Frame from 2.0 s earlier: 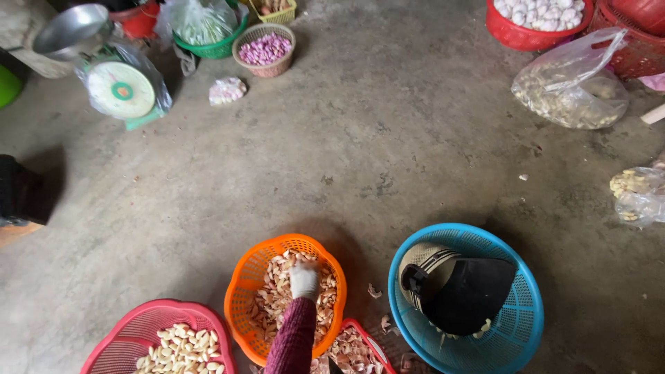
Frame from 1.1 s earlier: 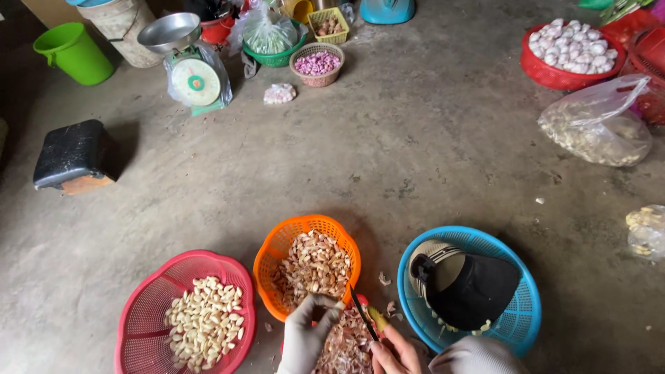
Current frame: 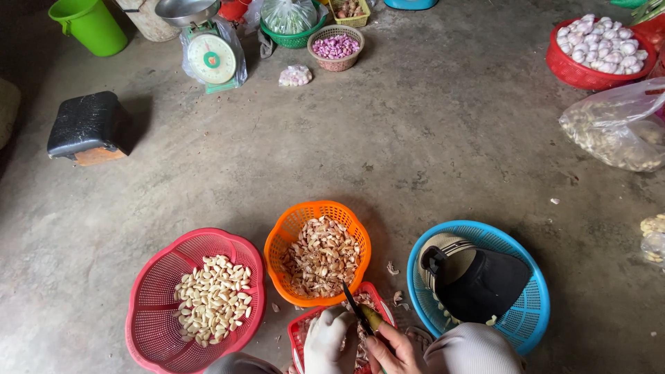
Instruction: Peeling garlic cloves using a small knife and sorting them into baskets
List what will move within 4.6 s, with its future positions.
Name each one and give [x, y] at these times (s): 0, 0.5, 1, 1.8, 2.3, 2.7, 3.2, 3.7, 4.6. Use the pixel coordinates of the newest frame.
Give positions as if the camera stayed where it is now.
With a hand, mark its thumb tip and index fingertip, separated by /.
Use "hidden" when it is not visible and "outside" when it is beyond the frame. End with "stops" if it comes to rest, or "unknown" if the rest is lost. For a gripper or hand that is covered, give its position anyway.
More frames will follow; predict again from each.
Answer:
small knife with green handle: [363, 319] [374, 333] [361, 331] [366, 334] [371, 334] [372, 331] [369, 329] [366, 334] [378, 328]
left hand: [354, 331]/[355, 317] [347, 322]/[346, 319] [342, 322]/[342, 311] [347, 329]/[346, 319] [341, 331]/[349, 313] [351, 330]/[347, 320] [351, 332]/[346, 322] [356, 335]/[352, 329] [351, 332]/[347, 328]
right hand: [373, 350]/[379, 326] [379, 348]/[362, 322] [373, 358]/[375, 324] [378, 360]/[369, 337] [378, 352]/[362, 327] [380, 363]/[381, 333] [374, 356]/[362, 323] [371, 354]/[367, 320] [385, 354]/[385, 326]

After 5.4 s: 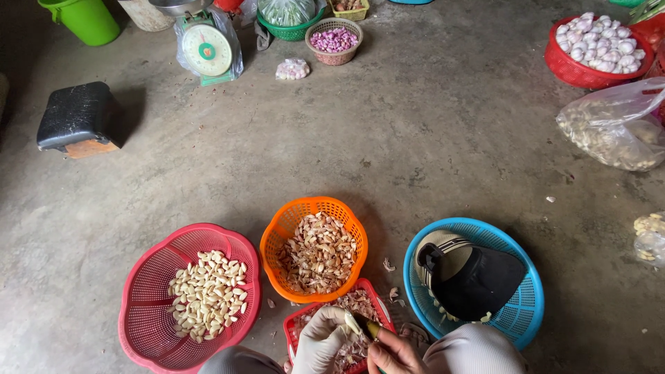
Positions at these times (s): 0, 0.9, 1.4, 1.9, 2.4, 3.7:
small knife with green handle: [368, 330] [356, 332] [369, 328] [354, 338] [353, 338] [351, 343]
garlic clove: [351, 323] [351, 335] [342, 327] [340, 335] [340, 338] [342, 341]
left hand: [351, 330]/[346, 321] [351, 339]/[344, 328] [341, 333]/[338, 309] [332, 326]/[333, 319] [332, 328]/[334, 324] [335, 329]/[340, 321]
right hand: [376, 361]/[375, 335] [370, 364]/[374, 333] [380, 353]/[384, 329] [368, 371]/[372, 337] [365, 366]/[362, 345] [365, 370]/[355, 341]

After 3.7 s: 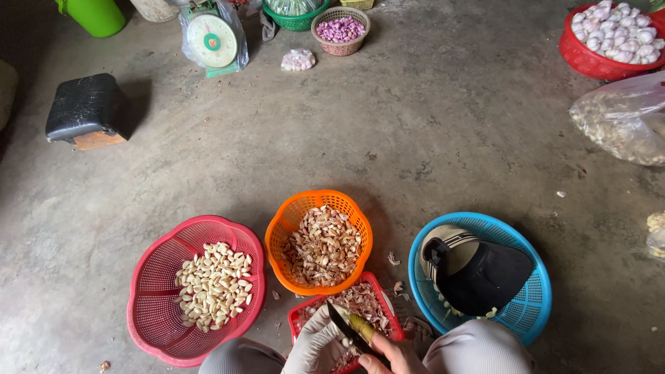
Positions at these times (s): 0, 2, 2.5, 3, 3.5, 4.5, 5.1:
small knife with green handle: [353, 336] [346, 314] [376, 307] [354, 313] [364, 313] [361, 315] [358, 314]
left hand: [337, 322]/[342, 313] [318, 267]/[324, 267] [345, 302]/[346, 295] [338, 316]/[343, 305] [349, 311]/[341, 298] [345, 311]/[343, 304] [345, 318]/[342, 304]
right hand: [367, 362]/[357, 333] [359, 338]/[354, 313] [377, 330]/[370, 296] [366, 341]/[364, 314] [367, 332]/[355, 308] [373, 344]/[374, 316] [369, 344]/[369, 317]

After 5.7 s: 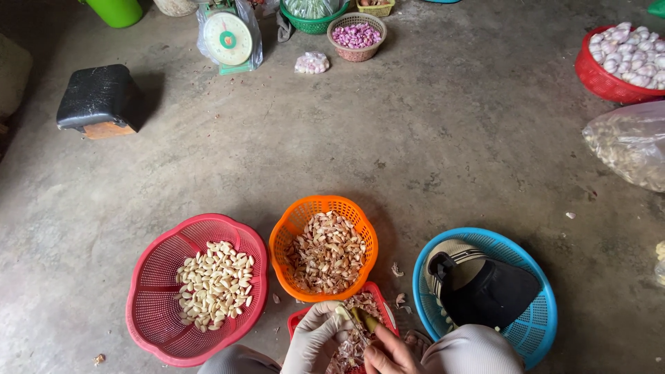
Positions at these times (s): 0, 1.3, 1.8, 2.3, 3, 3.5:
small knife with green handle: [365, 328] [362, 326] [377, 320] [375, 330] [364, 322] [351, 331]
garlic clove: [344, 314] [348, 323] [341, 318] [342, 318] [339, 318] [338, 326]
right hand: [372, 360]/[376, 327] [376, 357]/[363, 330] [383, 347]/[380, 318] [372, 350]/[360, 312] [370, 351]/[373, 323] [360, 355]/[360, 320]

